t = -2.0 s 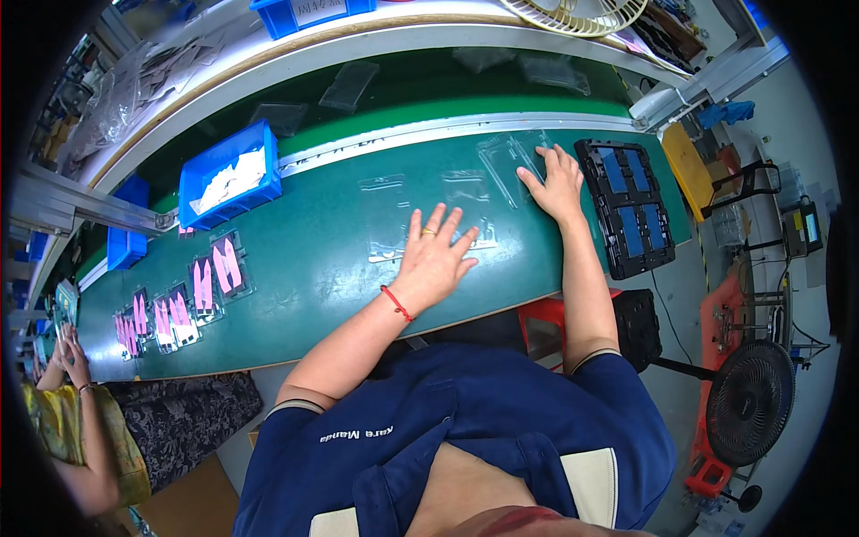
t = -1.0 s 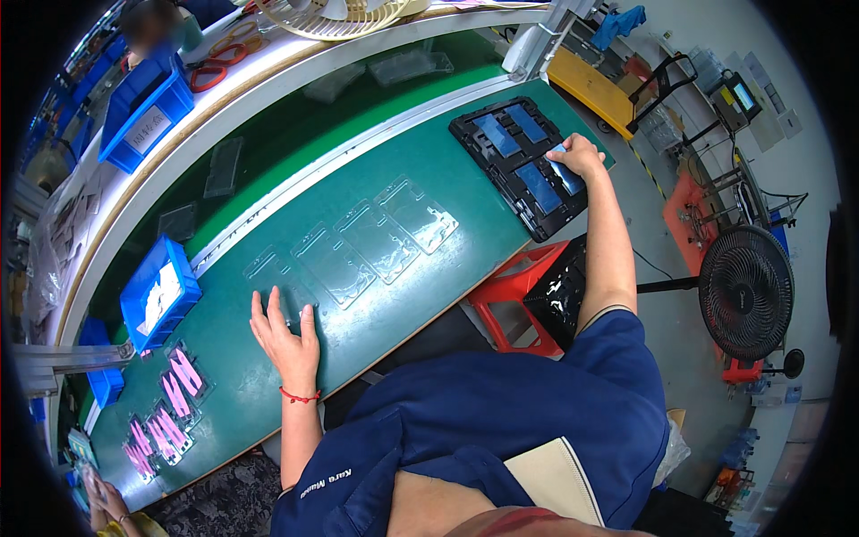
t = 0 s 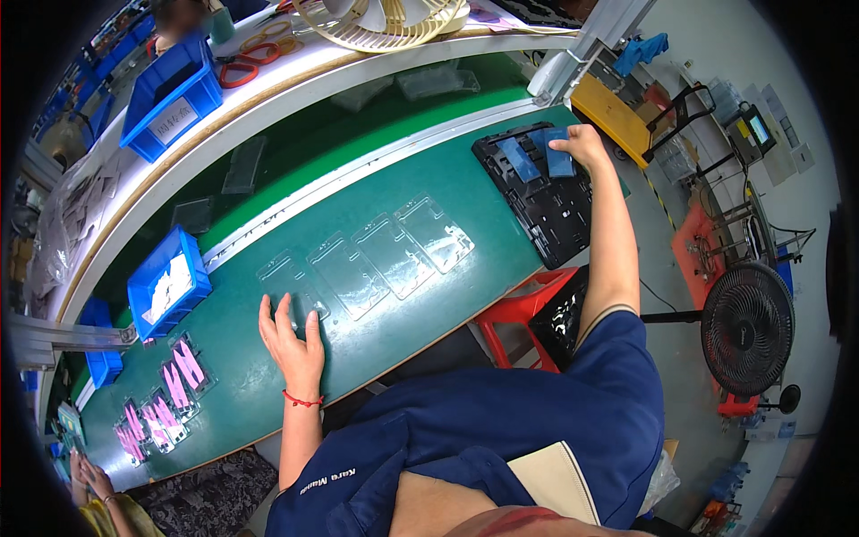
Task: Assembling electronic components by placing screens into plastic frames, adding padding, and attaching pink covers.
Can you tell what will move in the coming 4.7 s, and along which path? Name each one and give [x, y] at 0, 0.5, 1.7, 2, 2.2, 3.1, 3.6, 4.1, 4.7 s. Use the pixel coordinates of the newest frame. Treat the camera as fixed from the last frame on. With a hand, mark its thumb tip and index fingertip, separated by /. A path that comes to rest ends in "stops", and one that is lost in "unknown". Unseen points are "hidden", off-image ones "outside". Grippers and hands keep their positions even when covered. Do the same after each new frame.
blue phone screen: [558, 156] [551, 147] [436, 216] [354, 304] [329, 304] [270, 308] stops
blue phone screen: hidden hidden hidden [317, 326] [281, 346] [321, 287] [287, 318] stops
blue phone screen: [541, 141] hidden hidden hidden hidden [279, 342] [332, 296] [341, 295] [341, 295]
blue phone screen: [518, 158] [518, 158] hidden hidden hidden [291, 317] [329, 304] [344, 290] [423, 238]
left hand: [307, 316]/[284, 298] [306, 315]/[284, 299] [370, 311]/[353, 281] [362, 322]/[360, 284] [325, 335]/[318, 302] [291, 328]/[300, 306] [330, 309]/[322, 293] [352, 296]/[339, 275] [390, 305]/[360, 265]
right hand: [551, 150]/[564, 147] [536, 145]/[548, 128] [436, 200]/[437, 179] [354, 289]/[347, 268] [331, 283]/[322, 262] [347, 243]/[338, 229] [360, 261]/[349, 231] [375, 275]/[376, 249] [413, 246]/[423, 221]

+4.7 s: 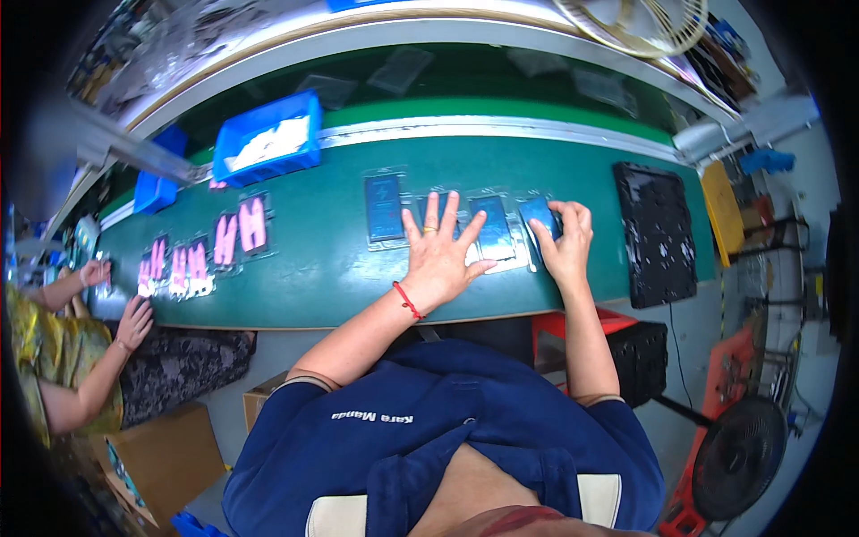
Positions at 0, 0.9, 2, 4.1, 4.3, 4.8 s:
clear plastic frame: [541, 226] [513, 230] [481, 220] stops
blue phone screen: [540, 222] [511, 228] [480, 219] stops
white triangular pick: hidden hidden [248, 122] [345, 223] stops
pair of pink pry tools: hidden hidden [200, 181] [200, 181] [200, 181] [220, 164]
left hand: [490, 264]/[482, 214] [463, 257]/[449, 210] [247, 128]/[250, 126] [422, 245]/[412, 199] [313, 208]/[302, 191] [236, 171]/[222, 161]
right hand: [534, 223]/[553, 207] [513, 210]/[533, 192] [464, 249]/[488, 197] [469, 240]/[465, 228] [489, 262]/[493, 212] [458, 274]/[454, 215]

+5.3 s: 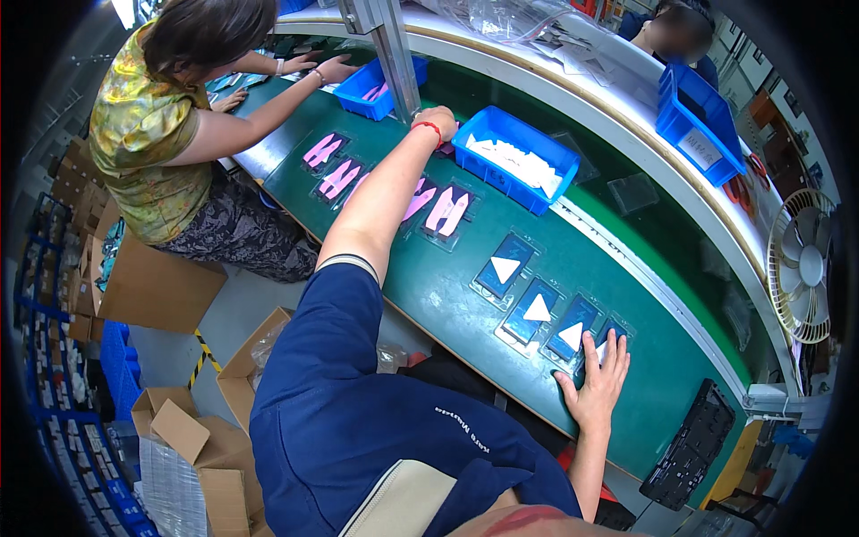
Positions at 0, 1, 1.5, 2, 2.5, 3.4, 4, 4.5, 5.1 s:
clear plastic frame: [530, 314] [530, 314] [530, 314] [530, 314] [530, 314] [530, 314] [530, 314] [530, 314] [533, 292]
blue phone screen: [530, 313] [530, 313] [530, 313] [530, 313] [530, 313] [530, 313] [530, 313] [530, 313] [533, 292]
pair of pink pry tools: [460, 166] [501, 266] [503, 273] [509, 267] [509, 267] [509, 267] [509, 267] [509, 267] [500, 257]
pair of pink pry tools: hidden [470, 246] [476, 259] [533, 310] [538, 310] [538, 310] [538, 310] [538, 310] [535, 289]
pair of pink pry tools: hidden [453, 238] [455, 251] [483, 271] [577, 333] [570, 334] [570, 334] [570, 334] [564, 324]
pair of pink pry tools: hidden hidden hidden hidden hidden hidden [373, 114] [602, 346] [598, 335]
left hand: [453, 131]/[443, 128] [473, 246]/[478, 234] [476, 260]/[474, 238] [496, 279]/[494, 260] [482, 252]/[478, 221] [390, 89]/[381, 91] [379, 131]/[383, 128] [530, 370]/[554, 310] [532, 343]/[541, 291]
right hand: [556, 374]/[589, 334] [518, 249]/[518, 239] [523, 255]/[531, 239] [554, 295]/[571, 282] [586, 325]/[603, 308] [611, 365]/[629, 360] [597, 340]/[614, 328] [599, 343]/[620, 334] [552, 369]/[571, 327]

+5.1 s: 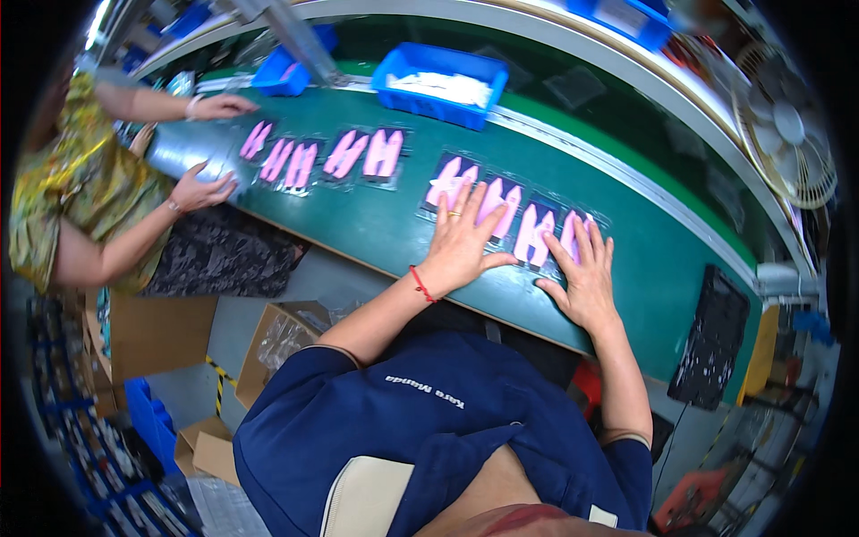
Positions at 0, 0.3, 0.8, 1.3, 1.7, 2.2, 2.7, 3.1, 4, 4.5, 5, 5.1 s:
clear plastic frame: [451, 184] [428, 176] [406, 171] [341, 153] [309, 141] [298, 138] stops
clear plastic frame: [497, 209] [477, 195] [449, 189] [379, 170] [333, 152] [321, 151] stops
clear plastic frame: [536, 232] [513, 218] [487, 210] [411, 189] [358, 165] [353, 163] stops
clear plastic frame: [578, 239] [556, 223] [532, 210] [461, 190] [399, 159] [390, 165] stops
blue phone screen: [451, 184] [428, 176] [406, 171] [344, 154] [307, 143] hidden hidden hidden [293, 143] stops
blue phone screen: [497, 209] [477, 195] [449, 189] [381, 170] [333, 152] hidden hidden hidden [320, 153] stops
blue phone screen: [536, 232] [513, 218] [486, 210] [410, 189] [358, 165] hidden hidden hidden [347, 162] stops
blue phone screen: [578, 239] [556, 223] [532, 210] [460, 190] [399, 159] [390, 165] stops
pair of pink pry tools: [451, 183] [427, 175] [408, 171] [341, 153] [307, 139] [298, 138] stops
pair of pink pry tools: [498, 207] [477, 195] [449, 189] [379, 170] [333, 152] [321, 151] stops
pair of pink pry tools: [536, 234] [513, 220] [488, 210] [411, 189] [358, 165] [353, 163] stops
pair of pink pry tools: [577, 238] [556, 221] [530, 209] [459, 189] [397, 157] [388, 163] stops
black plastic tray: [710, 337] [710, 337] [710, 337] [710, 337] [710, 337] [719, 337] [706, 441] [628, 451] [654, 442] stops
screen pack with pink tools: [384, 153] [384, 153] [384, 153] [307, 135] [283, 128] hidden hidden hidden hidden [267, 132] stops
screen pack with pink tools: [346, 153] [346, 153] [346, 153] [277, 141] [260, 132] hidden hidden hidden hidden hidden [244, 139] [244, 139]
screen pack with pink tools: [302, 164] [302, 164] [302, 164] [259, 149] [231, 142] hidden hidden hidden hidden hidden hidden hidden
screen pack with pink tools: [278, 160] [278, 160] [278, 160] [239, 155] [216, 143] hidden hidden hidden hidden hidden hidden hidden
left hand: [511, 263]/[504, 206] [494, 249]/[483, 194] [316, 159]/[271, 167] [254, 133]/[230, 152] [226, 139]/[212, 149] [368, 130]/[361, 113] [535, 219]/[541, 209] [535, 221]/[540, 212] [580, 261]/[585, 254] [583, 258]/[587, 251] [587, 267]/[589, 261] [589, 267]/[591, 262]
right hand: [539, 285]/[547, 236] [523, 265]/[523, 218] [503, 257]/[501, 208] [427, 233]/[429, 186] [368, 206]/[375, 155] [680, 335]/[701, 334] [695, 415]/[699, 428] [631, 417]/[628, 433] [717, 207]/[721, 199] [706, 201]/[711, 194] [699, 196]/[710, 169] [701, 195]/[712, 167]

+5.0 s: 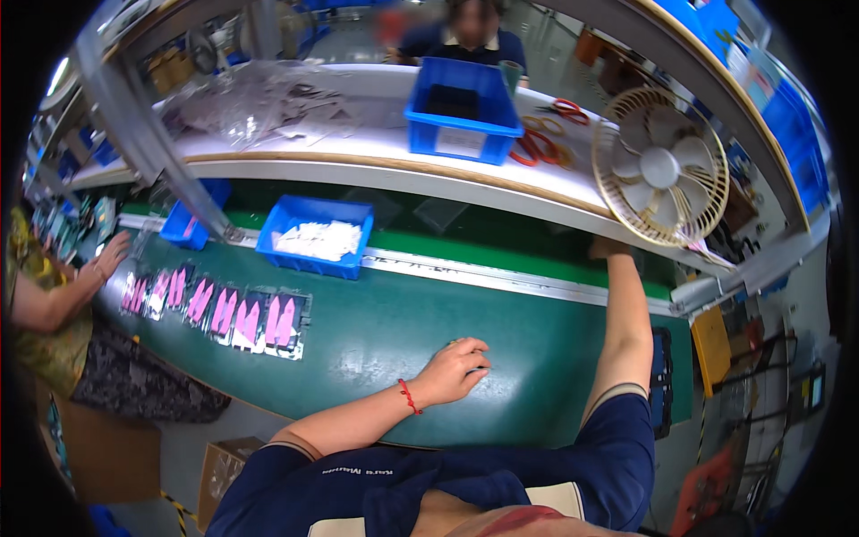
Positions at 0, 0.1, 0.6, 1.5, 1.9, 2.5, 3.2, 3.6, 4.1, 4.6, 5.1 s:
clear plastic frame: hidden hidden [544, 315] [497, 350] [559, 359] [560, 372] [560, 372] [560, 372] [560, 372] [566, 364] [548, 360]
clear plastic frame: hidden hidden [544, 314] [497, 347] [494, 349] [512, 356] stops
clear plastic frame: hidden hidden [544, 314] [497, 348] [494, 350] [474, 347] [461, 347] [475, 357] [480, 371] stops
clear plastic frame: hidden hidden [544, 314] [497, 347] [494, 349] [473, 345] [460, 345] [431, 293] [435, 321] [424, 345] [424, 350]
clear plastic frame: hidden hidden [544, 314] [497, 348] [494, 350] [474, 347] [461, 347] [432, 297] [402, 296] [405, 284] [405, 284]
left hand: [484, 373]/[485, 367] [486, 372]/[487, 366] [502, 343]/[501, 329] [492, 346]/[484, 348] [486, 345]/[483, 351] [464, 344]/[463, 348] [443, 338]/[445, 344] [414, 285]/[413, 293] [388, 280]/[391, 285] [461, 405]/[462, 364] [434, 402]/[440, 362]
right hand: [592, 256]/[598, 226] [593, 255]/[599, 223] [544, 328]/[568, 315] [494, 371]/[505, 372] [546, 368]/[553, 376] [502, 358]/[515, 368] [457, 348]/[465, 356] [457, 349]/[468, 356] [415, 343]/[425, 347] [545, 365]/[571, 342] [635, 380]/[649, 379]

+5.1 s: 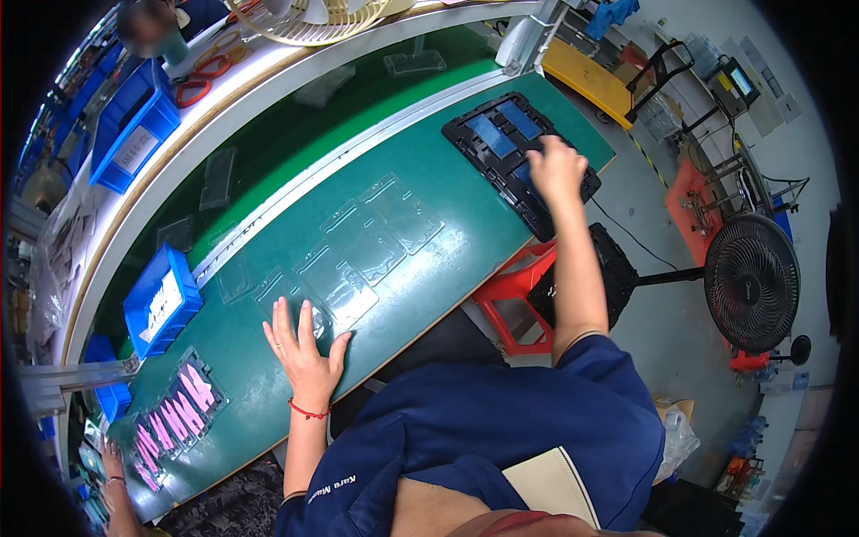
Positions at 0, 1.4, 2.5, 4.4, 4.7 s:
blue phone screen: hidden [534, 121] [486, 134] [275, 318] [275, 318]
blue phone screen: [529, 181] hidden hidden [337, 281] [336, 291]
blue phone screen: [519, 119] hidden hidden [334, 322] [334, 297]
blue phone screen: [491, 136] [491, 136] hidden [311, 341] [313, 326]
left hand: [344, 336]/[308, 303] [309, 329]/[304, 324] [313, 325]/[308, 320] [311, 350]/[314, 326] [319, 331]/[310, 307]
right hand: [522, 159]/[538, 149] [524, 124]/[532, 115] [481, 137]/[495, 111] [332, 276]/[317, 255] [331, 284]/[321, 249]

